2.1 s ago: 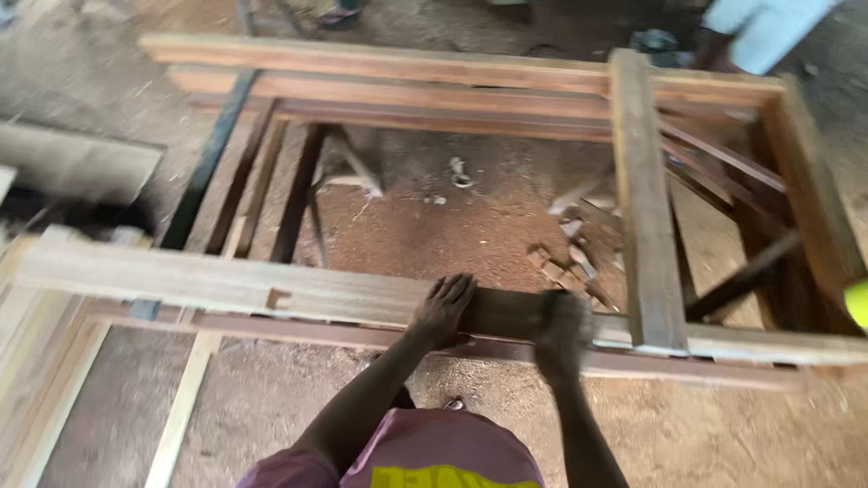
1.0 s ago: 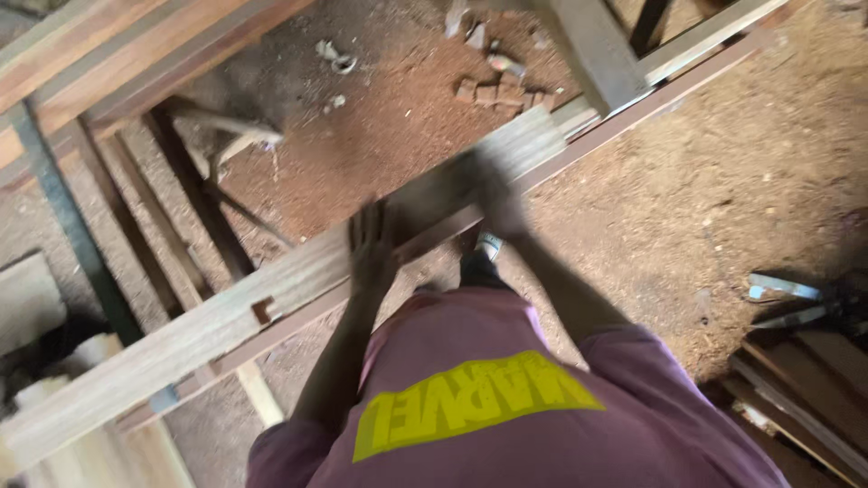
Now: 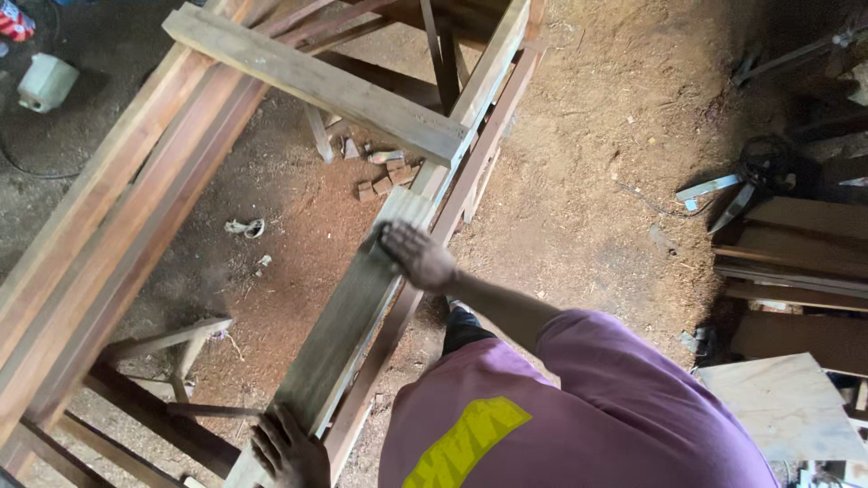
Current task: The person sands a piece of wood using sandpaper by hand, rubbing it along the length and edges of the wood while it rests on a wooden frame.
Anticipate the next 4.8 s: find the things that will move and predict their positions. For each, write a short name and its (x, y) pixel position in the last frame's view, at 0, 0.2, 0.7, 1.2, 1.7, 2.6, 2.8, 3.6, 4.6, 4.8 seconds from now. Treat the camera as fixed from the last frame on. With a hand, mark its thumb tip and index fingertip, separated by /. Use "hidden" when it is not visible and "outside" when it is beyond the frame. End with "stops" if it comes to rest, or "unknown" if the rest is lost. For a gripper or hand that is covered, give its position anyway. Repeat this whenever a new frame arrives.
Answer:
long notched wooden plank: (292, 407) (291, 399) (256, 449) (261, 462) (257, 455) (281, 410) (269, 444) outside outside outside
dark piece of sandpaper: (381, 241) (373, 250) (366, 229) (349, 233) (374, 208) (358, 239) (345, 257) (325, 331) (339, 315) (366, 310)
left hand: (303, 428)/(278, 404) (291, 429)/(277, 402) (293, 427)/(275, 394) (306, 417)/(268, 389) (309, 405)/(266, 377) (319, 382)/(268, 362) (336, 363)/(293, 344) (358, 348)/(308, 336) (362, 343)/(341, 321) (378, 334)/(361, 314)
right hand: (395, 263)/(387, 232) (381, 268)/(368, 239) (374, 254)/(364, 228) (350, 256)/(335, 234) (366, 249)/(361, 209) (371, 285)/(357, 229) (350, 320)/(340, 262) (366, 371)/(322, 323) (390, 353)/(347, 323) (374, 289)/(365, 277)

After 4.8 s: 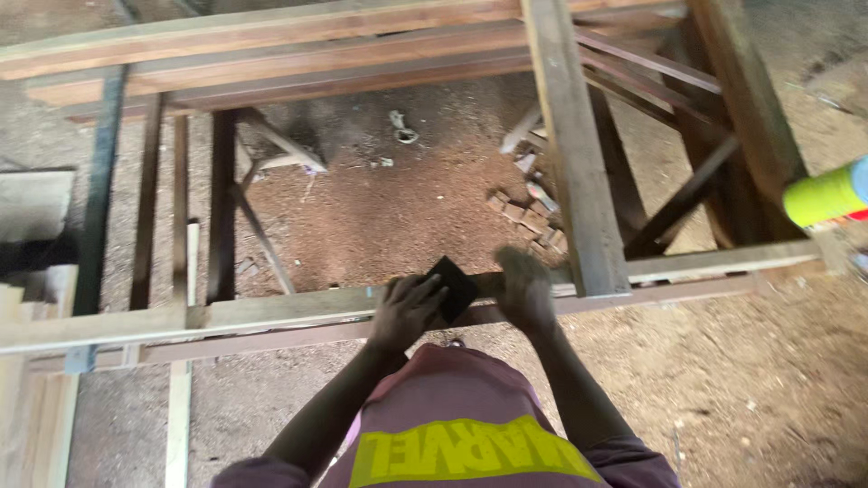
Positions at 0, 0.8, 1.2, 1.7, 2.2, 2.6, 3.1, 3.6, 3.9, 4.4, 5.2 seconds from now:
long notched wooden plank: (244, 314) (245, 315) (232, 333) (228, 312) (242, 296) (276, 286) (289, 287) (274, 283) (269, 282) (299, 295) (317, 289)
dark piece of sandpaper: (449, 287) (438, 292) (372, 306) (362, 297) (280, 285) (255, 282) (303, 283) (260, 283) (210, 288) (252, 302) (98, 312)
left hand: (435, 310)/(444, 287) (438, 316)/(445, 286) (386, 316)/(381, 286) (361, 310)/(365, 283) (291, 298)/(300, 261) (305, 286)/(291, 262) (314, 300)/(311, 271) (281, 299)/(274, 270) (232, 301)/(224, 272) (267, 313)/(265, 285) (143, 318)/(144, 302)
right hand: (472, 284)/(476, 269) (470, 269)/(479, 263) (421, 283)/(424, 271) (390, 269)/(391, 257) (379, 266)/(382, 253) (365, 264)/(381, 255) (377, 251)/(387, 247) (344, 259)/(348, 235) (265, 291)/(269, 254) (289, 306)/(288, 269) (293, 312)/(301, 261)

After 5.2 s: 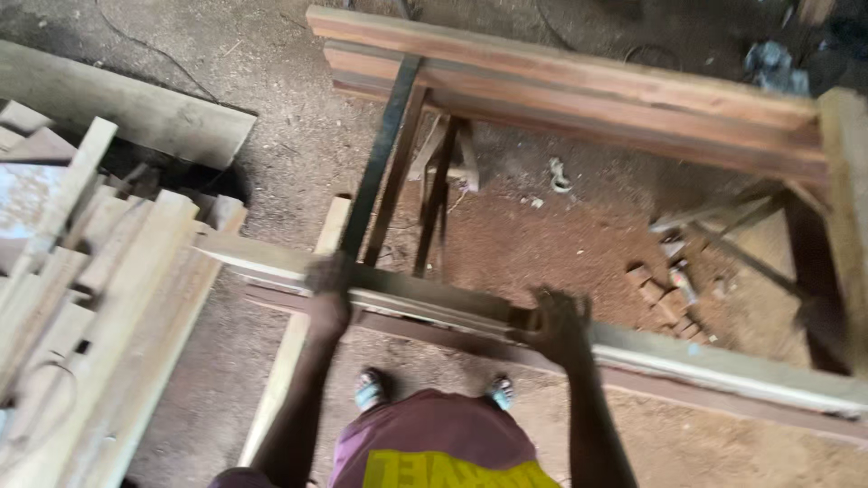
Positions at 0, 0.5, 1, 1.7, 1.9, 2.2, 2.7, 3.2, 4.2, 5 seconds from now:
long notched wooden plank: (536, 323) (562, 327) (571, 340) (578, 336) (578, 340) (579, 334) (573, 340) (559, 338) (539, 334) (569, 303)
dark piece of sandpaper: (330, 271) (274, 278) (257, 273) (382, 299) (288, 276) (347, 286) (328, 273) (314, 276) (277, 261) (354, 280)
left hand: (362, 291)/(365, 275) (312, 283)/(313, 261) (298, 281)/(298, 255) (374, 308)/(382, 294) (299, 290)/(309, 274) (352, 303)/(358, 279) (326, 288)/(340, 268) (328, 286)/(332, 266) (267, 257)/(273, 236) (344, 284)/(356, 267)
right hand: (503, 335)/(527, 290) (435, 291)/(446, 284) (437, 291)/(450, 289) (442, 289)/(458, 287) (442, 289)/(460, 286) (446, 286)/(462, 285) (450, 283)/(463, 280) (353, 304)/(376, 262) (356, 294)/(375, 263) (376, 268)/(386, 248)

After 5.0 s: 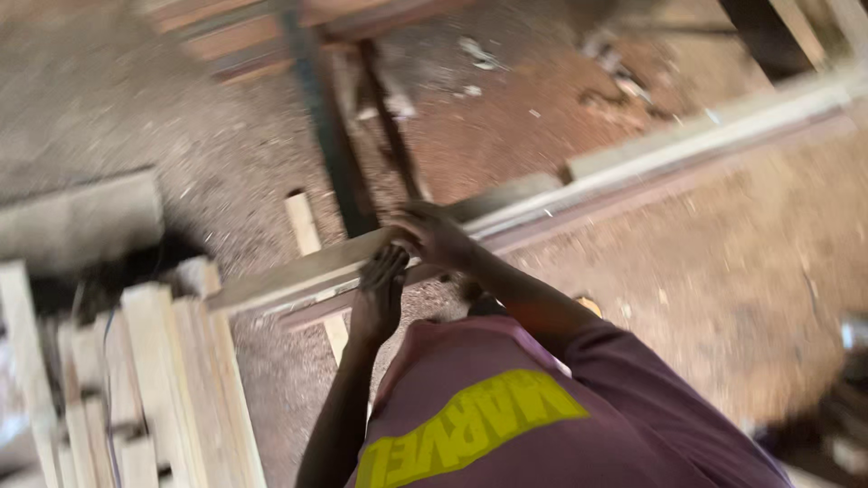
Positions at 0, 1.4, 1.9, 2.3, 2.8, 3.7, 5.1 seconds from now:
long notched wooden plank: (590, 165) (557, 180) (571, 175) (575, 187) (582, 179) (570, 179) (573, 181)
dark piece of sandpaper: (382, 264) (594, 165) (556, 173) (559, 196) (565, 177) (598, 193) (548, 197)
left hand: (376, 274)/(376, 252) (520, 211)/(495, 188) (542, 204)/(527, 162) (543, 200)/(532, 172) (553, 201)/(535, 177) (538, 211)/(523, 180) (542, 203)/(525, 183)
right hand: (395, 242)/(392, 219) (597, 165)/(593, 164) (560, 190)/(555, 164) (559, 199)/(552, 175) (568, 197)/(563, 169) (609, 210)/(604, 193) (547, 214)/(548, 194)

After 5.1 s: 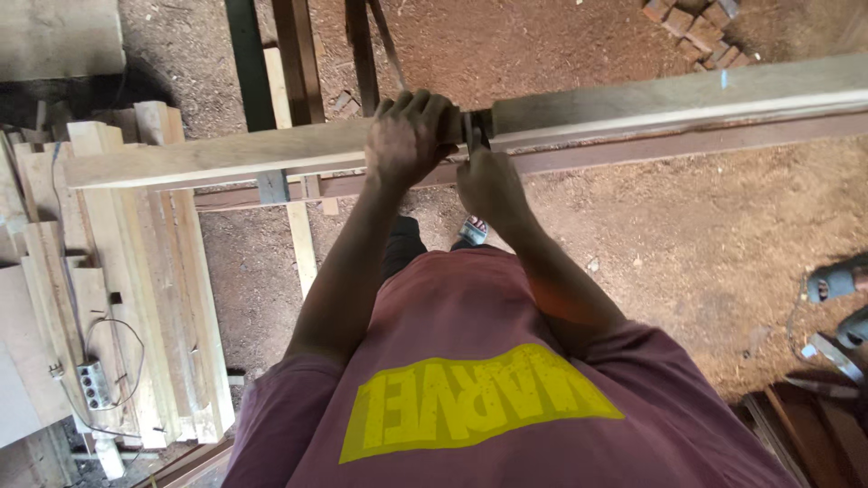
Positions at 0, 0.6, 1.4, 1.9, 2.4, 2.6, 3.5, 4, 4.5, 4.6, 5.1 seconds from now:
long notched wooden plank: (502, 119) (509, 118) (513, 120) (507, 116) (476, 122) (465, 122) (478, 123) (482, 124) (492, 127) (495, 121) (510, 148)
dark piece of sandpaper: (472, 131) (478, 112) (482, 121) (491, 106) (481, 60) (471, 78) (489, 75) (497, 83) outside (590, 20) (655, 96)
left hand: (456, 139)/(439, 109) (457, 137)/(439, 110) (458, 143)/(442, 108) (457, 148)/(443, 107) (445, 141)/(430, 103) (444, 129)/(429, 104) (443, 145)/(428, 105) (445, 145)/(431, 106) (450, 148)/(429, 109) (452, 141)/(428, 105) (454, 166)/(423, 136)
right hand: (462, 154)/(477, 127) (460, 155)/(472, 146) (467, 153)/(483, 119) (497, 124)/(508, 125) (499, 122)/(504, 121) (502, 144)/(509, 138) (507, 151)/(512, 145) (498, 160)/(510, 152) (589, 28)/(557, 8) (622, 56)/(604, 7) (639, 130)/(643, 103)

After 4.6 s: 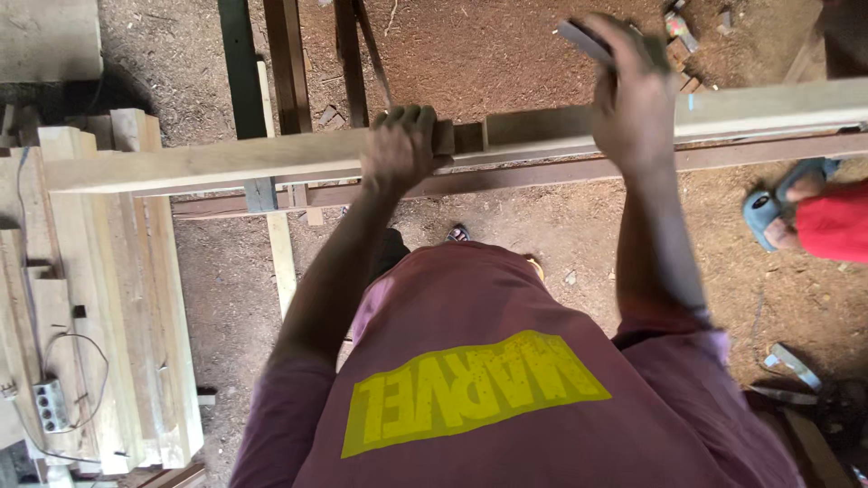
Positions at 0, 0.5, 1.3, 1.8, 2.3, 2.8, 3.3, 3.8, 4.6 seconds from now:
long notched wooden plank: (495, 133) (512, 156) (504, 191) (410, 95) outside outside outside stops
dark piece of sandpaper: (586, 41) (642, 112) (621, 126) (649, 177) (590, 150) (625, 138) outside outside outside
left hand: (450, 153)/(428, 119) (452, 176)/(421, 149) (424, 219)/(423, 147) (353, 170)/(319, 85) (225, 82)/(135, 56) (224, 89)/(138, 88) (388, 111)/(324, 58) (481, 138)/(445, 93) (482, 102)/(445, 4)
right hand: (614, 74)/(599, 30) (628, 144)/(631, 119) (581, 154)/(601, 126) (597, 179)/(663, 169) (521, 171)/(574, 149) (555, 165)/(613, 140) outside outside (622, 97)/(625, 5)

